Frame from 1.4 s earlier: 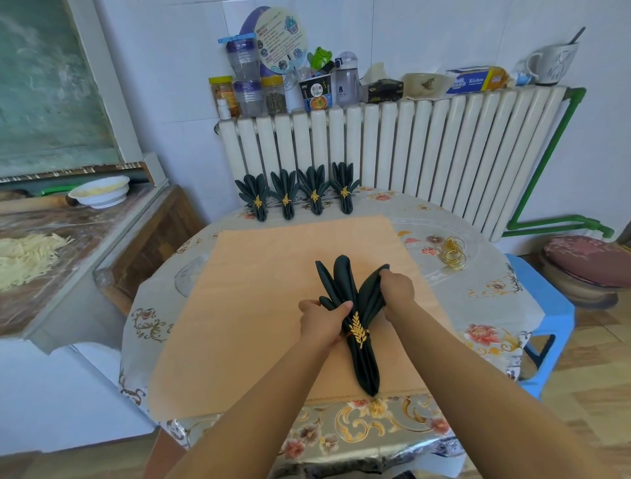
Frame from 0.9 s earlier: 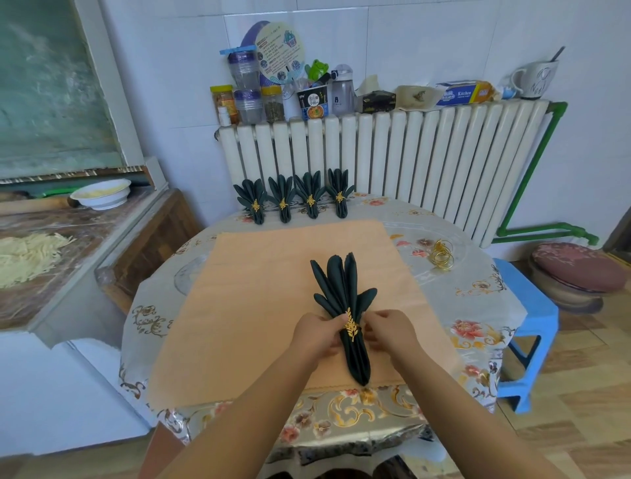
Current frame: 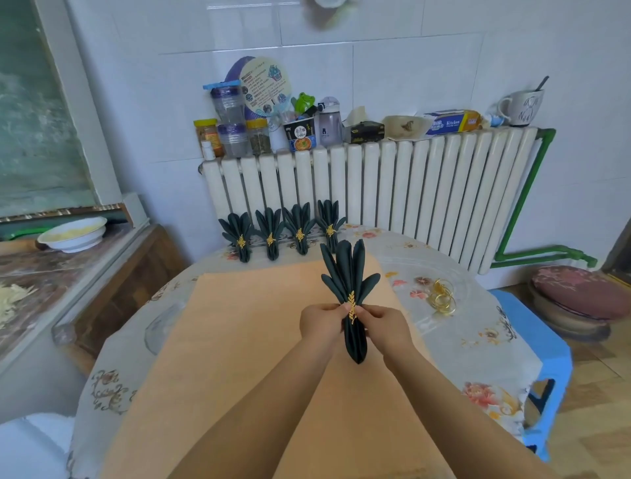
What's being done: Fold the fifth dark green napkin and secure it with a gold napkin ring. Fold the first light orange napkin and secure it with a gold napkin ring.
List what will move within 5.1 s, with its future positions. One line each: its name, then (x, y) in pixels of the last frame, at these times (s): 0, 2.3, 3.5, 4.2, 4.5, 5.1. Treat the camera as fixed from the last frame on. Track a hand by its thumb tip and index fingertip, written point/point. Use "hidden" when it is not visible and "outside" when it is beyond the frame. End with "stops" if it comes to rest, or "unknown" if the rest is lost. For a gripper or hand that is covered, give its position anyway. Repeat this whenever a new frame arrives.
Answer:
dark green folded napkin with gold ring: (351, 302) (358, 224) stops
light orange cloth napkin: (281, 360) (281, 360) (281, 360) (298, 344) (298, 343) (300, 352)
left hand: (351, 306)/(348, 310) (338, 248)/(341, 247) (311, 473)/(311, 446) (308, 468)/(309, 462) (302, 447)/(298, 454) (261, 437)/(218, 449)
right hand: (356, 308)/(350, 307) (358, 243)/(355, 245) (315, 468)/(311, 442) (324, 459)/(325, 466) (323, 451)/(323, 450) (368, 397)/(374, 409)

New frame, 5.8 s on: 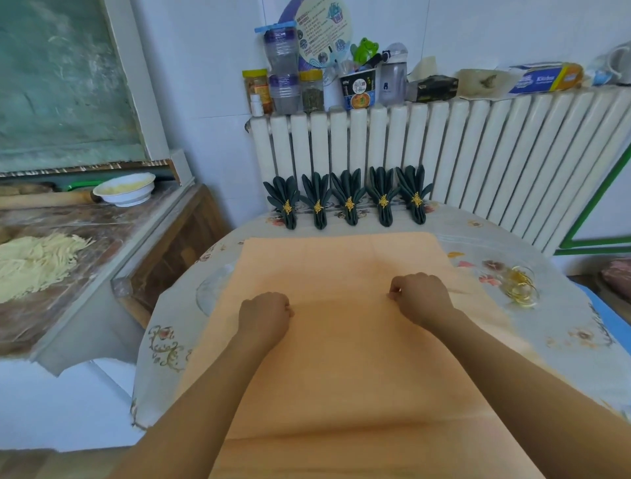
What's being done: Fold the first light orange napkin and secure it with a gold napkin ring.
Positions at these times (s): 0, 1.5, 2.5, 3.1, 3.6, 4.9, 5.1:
light orange cloth napkin: (345, 351) (363, 350) (360, 338) (360, 332) (359, 327) (366, 323) (369, 326)
left hand: (287, 303)/(285, 313) (350, 300)/(343, 276) (359, 334)/(345, 307) (362, 341)/(344, 308) (366, 342)/(348, 310) (253, 306)/(234, 293) (252, 306)/(245, 303)
right hand: (392, 285)/(392, 288) (379, 278)/(383, 278) (376, 331)/(366, 311) (435, 333)/(437, 306) (404, 324)/(402, 299) (366, 339)/(366, 306) (366, 339)/(366, 306)

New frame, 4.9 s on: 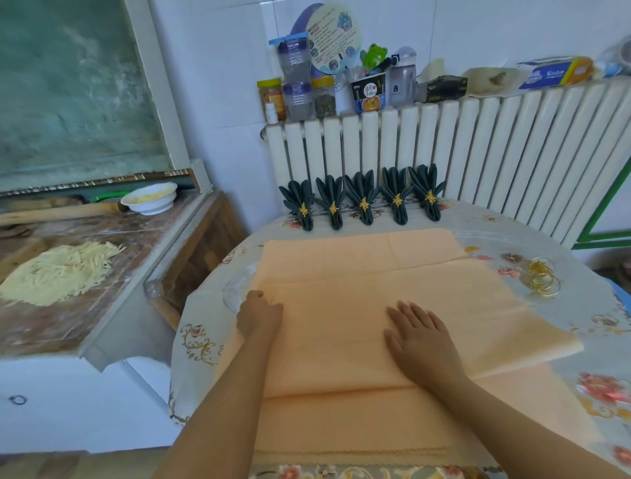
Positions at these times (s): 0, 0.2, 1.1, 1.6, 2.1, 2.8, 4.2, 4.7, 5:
light orange cloth napkin: (385, 321) (389, 323) (399, 324) (409, 325) (401, 326) (406, 324) (405, 326) (399, 327) (398, 329)
left hand: (278, 304)/(259, 292) (277, 304)/(269, 302) (339, 324)/(344, 328) (379, 347)/(384, 343) (329, 343)/(325, 316) (342, 360)/(332, 327) (367, 351)/(357, 318) (365, 351)/(354, 320) (368, 320)/(360, 297)
right hand: (392, 330)/(388, 300) (391, 330)/(388, 300) (392, 323)/(390, 302) (391, 315)/(395, 355) (385, 345)/(399, 357) (401, 364)/(413, 361) (372, 301)/(368, 283) (392, 350)/(393, 319) (396, 355)/(392, 319)

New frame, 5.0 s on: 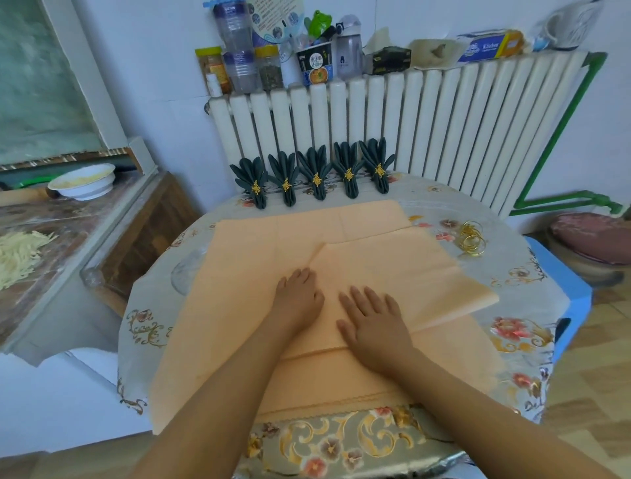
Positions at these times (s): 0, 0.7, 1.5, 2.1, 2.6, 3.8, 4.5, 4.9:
left hand: (318, 289)/(311, 269) (331, 268)/(329, 249) (332, 267)/(329, 248) (337, 263)/(328, 242) (347, 273)/(340, 251) (326, 331)/(328, 324) (230, 314)/(259, 320) (283, 242)/(276, 236)
right hand: (340, 317)/(339, 286) (366, 281)/(364, 270) (420, 230)/(423, 234) (369, 313)/(362, 304) (362, 327)/(357, 322) (346, 341)/(347, 344) (335, 333)/(342, 328) (346, 333)/(354, 342)

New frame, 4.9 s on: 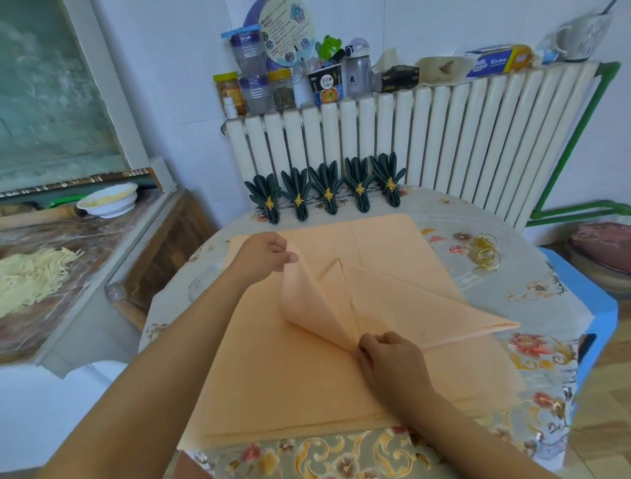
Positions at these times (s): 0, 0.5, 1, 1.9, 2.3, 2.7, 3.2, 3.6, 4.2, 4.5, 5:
light orange cloth napkin: (360, 309) (368, 305) (370, 311) (373, 312) (374, 310) (373, 308) (366, 303) (358, 304) (352, 303) stops
left hand: (297, 256)/(290, 251) (340, 259)/(336, 262) (335, 262)/(337, 261) (356, 291)/(344, 267) (358, 291)/(354, 267) (358, 291)/(356, 270) (355, 286)/(358, 268) (351, 281)/(342, 261) (360, 291)/(354, 267) stops
right hand: (360, 347)/(368, 356) (363, 350)/(356, 339) (359, 352)/(354, 345) (422, 299)/(414, 283) (447, 308)/(473, 305) (454, 277)/(447, 284) (395, 258)/(405, 260) (362, 261)/(366, 266) (361, 265)/(357, 262) (363, 263)/(360, 264) (356, 258)/(359, 266)

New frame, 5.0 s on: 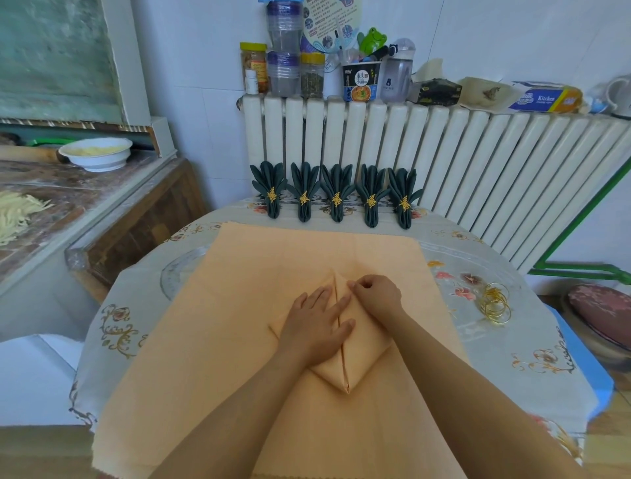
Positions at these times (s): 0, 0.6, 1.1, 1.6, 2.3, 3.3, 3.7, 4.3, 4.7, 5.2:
light orange cloth napkin: (337, 328) (338, 330) (338, 329) (338, 332) (339, 331) (364, 383) (366, 382) (363, 384) stops
left hand: (350, 317)/(349, 289) (352, 321)/(351, 293) (351, 320)/(351, 293) (352, 322)/(351, 296) (350, 321)/(351, 295) (338, 377)/(328, 377) (329, 362)/(335, 355) (361, 402)/(360, 385) (369, 457)/(381, 420) (367, 458)/(376, 412)
right hand: (350, 280)/(352, 289) (341, 276)/(346, 279) (338, 274)/(344, 277) (365, 315)/(372, 294) (334, 379)/(331, 372) (444, 425)/(429, 417) (427, 430)/(423, 431) (428, 427)/(406, 400) (417, 436)/(403, 407) (414, 436)/(416, 436)

